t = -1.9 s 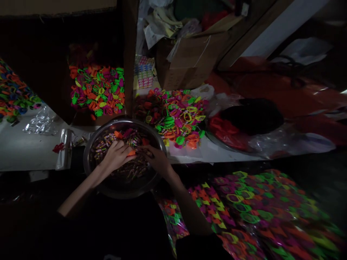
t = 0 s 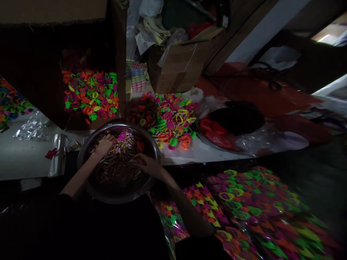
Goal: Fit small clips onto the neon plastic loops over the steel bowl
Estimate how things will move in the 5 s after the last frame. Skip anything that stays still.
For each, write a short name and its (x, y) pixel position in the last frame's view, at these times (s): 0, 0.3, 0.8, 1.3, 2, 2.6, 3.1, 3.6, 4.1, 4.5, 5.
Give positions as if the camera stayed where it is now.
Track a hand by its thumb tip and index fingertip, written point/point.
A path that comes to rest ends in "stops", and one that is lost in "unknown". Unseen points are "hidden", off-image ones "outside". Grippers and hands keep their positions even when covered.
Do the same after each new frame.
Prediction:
orange plastic loop: (120, 150) (123, 155) (121, 165) (120, 167) (123, 171) (128, 175) hidden hidden hidden hidden hidden
orange plastic loop: (140, 146) (140, 146) (140, 146) (140, 146) (140, 146) (140, 146) (142, 145) (135, 152) (128, 159) (128, 161) (132, 168)
left hand: (114, 142)/(116, 141) (123, 154)/(121, 151) (126, 166)/(122, 164) (123, 169)/(124, 163) (125, 171)/(126, 167) (132, 180)/(132, 175) (135, 151)/(141, 147) (135, 155)/(134, 152) (131, 160)/(128, 158) (130, 161)/(129, 157) (130, 169)/(130, 168)
right hand: (134, 164)/(133, 160) (132, 160)/(129, 155) (129, 166)/(125, 161) (126, 170)/(123, 169) (130, 174)/(126, 170) (138, 179)/(133, 180) (168, 147)/(165, 144) (147, 157)/(145, 151) (134, 160)/(130, 155) (134, 163)/(128, 156) (133, 172)/(128, 169)

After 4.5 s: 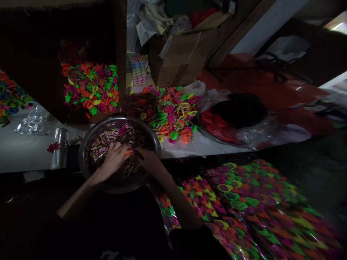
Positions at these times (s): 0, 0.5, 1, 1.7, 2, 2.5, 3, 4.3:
orange plastic loop: (128, 152) (132, 159) hidden hidden hidden hidden hidden hidden
left hand: (130, 153)/(129, 149) (130, 161)/(130, 160) (124, 140)/(126, 139) unknown
right hand: (134, 155)/(129, 149) (133, 164)/(128, 161) (165, 137)/(167, 129) (131, 162)/(128, 158) (132, 164)/(131, 163) (132, 163)/(130, 161) stops

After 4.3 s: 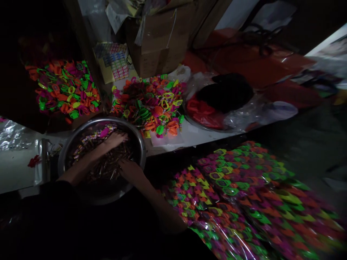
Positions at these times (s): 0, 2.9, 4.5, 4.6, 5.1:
right hand: (118, 168)/(117, 164) (120, 170)/(119, 169) (96, 183)/(92, 161) (95, 180)/(91, 162) (96, 182)/(89, 158)

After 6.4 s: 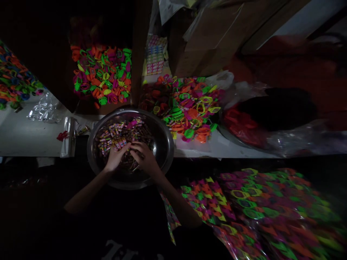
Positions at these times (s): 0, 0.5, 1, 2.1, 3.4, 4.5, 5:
magenta plastic loop: (132, 124) (132, 124) (132, 124) (133, 144) (141, 152) hidden hidden
bunch of small clips: (127, 148) (134, 155) hidden (150, 147) (149, 155) (193, 125) hidden
left hand: (130, 144)/(128, 147) (139, 162)/(129, 139) (141, 152)/(140, 138) (139, 148)/(136, 143) (142, 152)/(140, 153) (97, 117)/(97, 114) unknown
right hand: (131, 151)/(131, 147) (126, 165)/(123, 151) unknown

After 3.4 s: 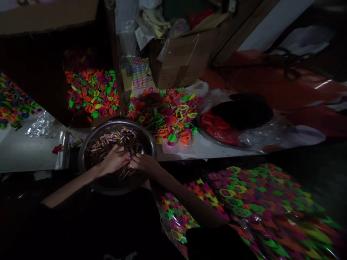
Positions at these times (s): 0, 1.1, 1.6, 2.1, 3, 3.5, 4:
bunch of small clips: (136, 161) (170, 132) hidden hidden (140, 144) (139, 145) (114, 119)
left hand: (128, 159)/(127, 160) (90, 130)/(90, 128) unknown
right hand: (130, 165)/(131, 164) (161, 133)/(162, 133) unknown

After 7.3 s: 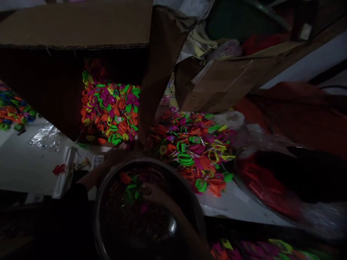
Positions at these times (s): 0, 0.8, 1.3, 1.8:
handful of magenta and orange loops: hidden (130, 133) (133, 135) (136, 176)
left hand: (126, 149)/(128, 145) (128, 137)/(131, 129) (135, 140)/(134, 126) (135, 182)/(143, 171)
right hand: (142, 196)/(143, 194) (144, 195)/(144, 192) (138, 191)/(138, 188) (140, 187)/(139, 181)

